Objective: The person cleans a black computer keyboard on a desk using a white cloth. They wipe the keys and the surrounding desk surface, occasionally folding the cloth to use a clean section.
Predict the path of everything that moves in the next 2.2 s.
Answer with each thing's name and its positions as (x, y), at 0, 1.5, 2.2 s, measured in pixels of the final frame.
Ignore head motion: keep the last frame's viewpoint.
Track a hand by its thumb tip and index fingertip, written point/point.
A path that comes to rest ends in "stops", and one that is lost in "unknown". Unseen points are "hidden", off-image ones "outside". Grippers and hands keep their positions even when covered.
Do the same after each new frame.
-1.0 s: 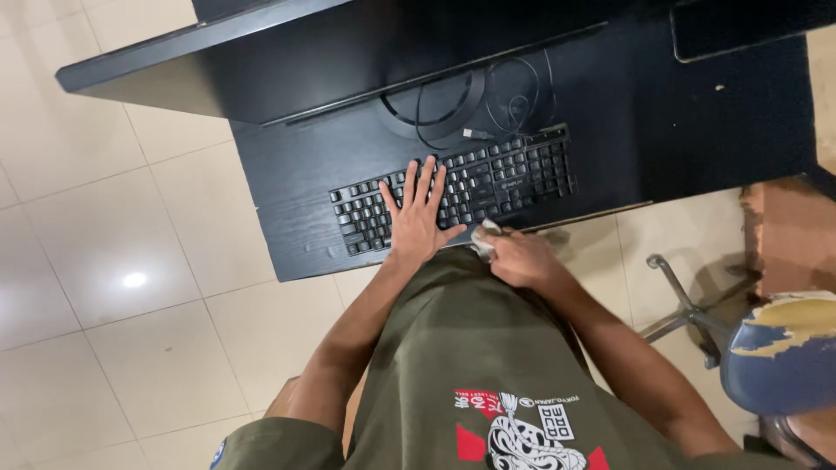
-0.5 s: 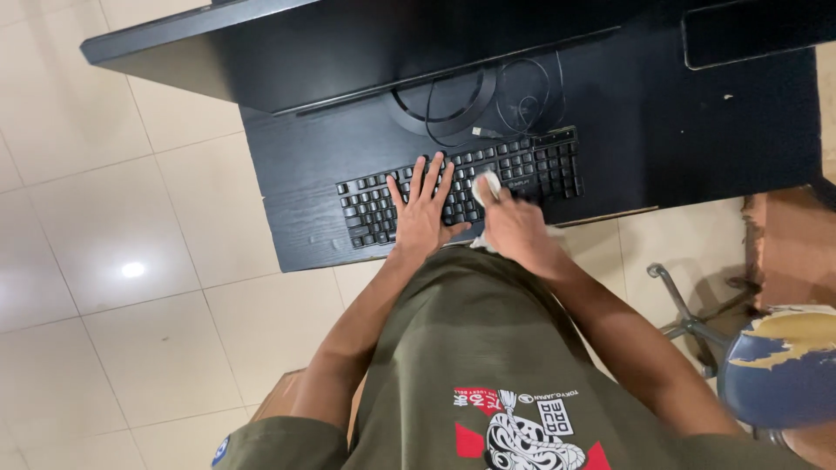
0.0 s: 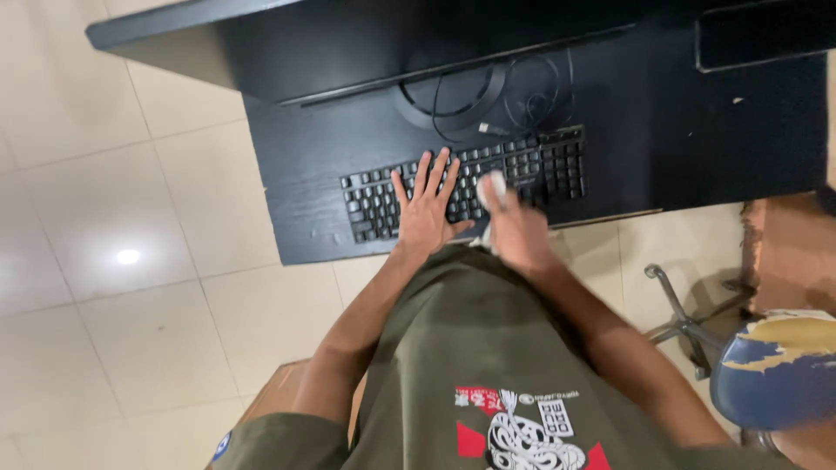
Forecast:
white cloth: (494, 198) (405, 211) (415, 214)
left hand: (472, 230)/(454, 162) (453, 169)/(452, 147) (450, 175)/(445, 145)
right hand: (495, 225)/(489, 183) (481, 211)/(480, 150) (478, 212)/(478, 152)

